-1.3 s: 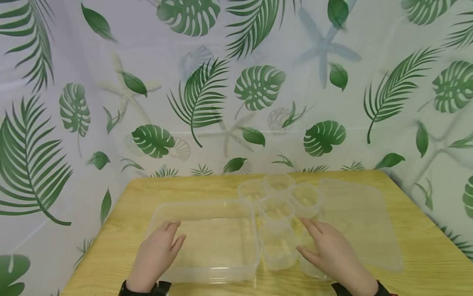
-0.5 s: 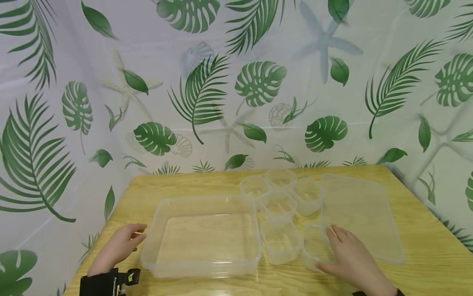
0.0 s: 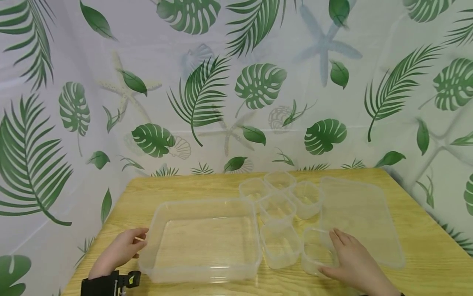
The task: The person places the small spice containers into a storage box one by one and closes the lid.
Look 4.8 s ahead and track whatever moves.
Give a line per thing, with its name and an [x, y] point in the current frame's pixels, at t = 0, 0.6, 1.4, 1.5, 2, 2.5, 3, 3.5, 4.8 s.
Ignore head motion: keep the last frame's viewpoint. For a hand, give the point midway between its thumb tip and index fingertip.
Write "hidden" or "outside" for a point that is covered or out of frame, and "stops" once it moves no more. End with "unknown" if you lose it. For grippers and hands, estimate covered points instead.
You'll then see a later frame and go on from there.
small clear plastic container: [319, 251] [318, 251] [311, 229] [304, 222] [249, 210] [220, 222] [223, 232] [223, 236] [208, 230]
right hand: [323, 241] [324, 240] [317, 221] [309, 217] [261, 203] [233, 211] [233, 218] [235, 224] [225, 225]

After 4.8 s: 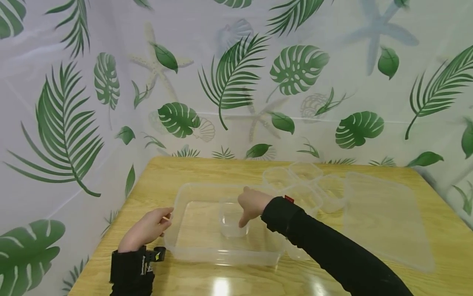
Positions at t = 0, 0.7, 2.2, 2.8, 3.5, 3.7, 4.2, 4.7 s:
small clear plastic container: [235, 217] [207, 208] [198, 203] stops
small clear plastic container: [298, 246] [298, 246] [298, 246] [298, 246] [298, 246] [298, 246] [304, 238] [306, 238]
right hand: [250, 214] [222, 207] [221, 192] [271, 203] [297, 224] [297, 224] [301, 226] [313, 225]

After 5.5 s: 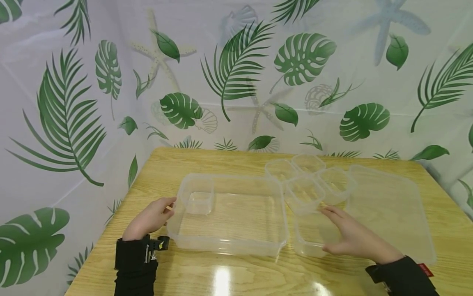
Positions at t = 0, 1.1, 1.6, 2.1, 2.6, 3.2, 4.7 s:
small clear plastic container: [316, 233] [282, 203] [261, 205] [257, 215] [255, 217] [252, 217] [236, 205]
right hand: [319, 220] [290, 195] [271, 198] [266, 204] [265, 208] [262, 207] [249, 194]

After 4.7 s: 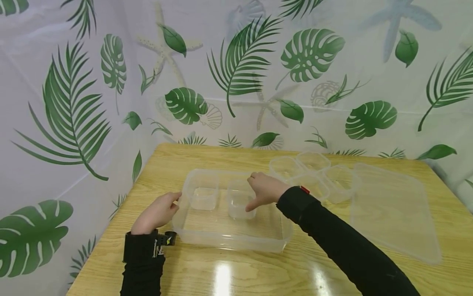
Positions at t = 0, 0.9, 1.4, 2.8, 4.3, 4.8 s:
small clear plastic container: [242, 200] [234, 193] stops
right hand: [253, 191] [247, 189] [246, 190] [246, 184] [308, 182] [308, 184]

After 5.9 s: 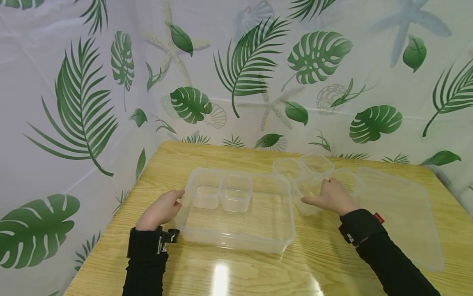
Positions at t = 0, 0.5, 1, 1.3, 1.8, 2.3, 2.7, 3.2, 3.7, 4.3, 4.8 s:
small clear plastic container: [308, 196] [311, 196] [315, 180] [309, 177] [278, 195] [268, 209] [268, 212] [267, 213] [267, 212] [268, 205] [268, 201]
right hand: [314, 193] [316, 189] [323, 176] [315, 174] [288, 189] [277, 201] [277, 202] [276, 202] [276, 201] [277, 196] [279, 192]

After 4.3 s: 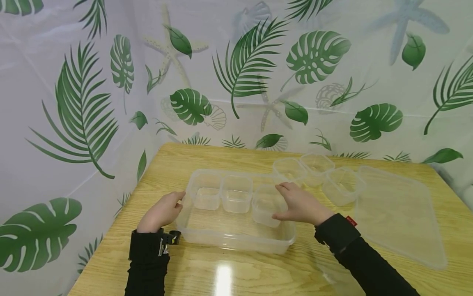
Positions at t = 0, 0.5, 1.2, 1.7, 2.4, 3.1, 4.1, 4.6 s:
small clear plastic container: [268, 206] [268, 201] [268, 198] stops
right hand: [278, 197] [280, 192] [278, 189] [278, 188] [278, 188] [286, 178] [292, 168] [290, 174]

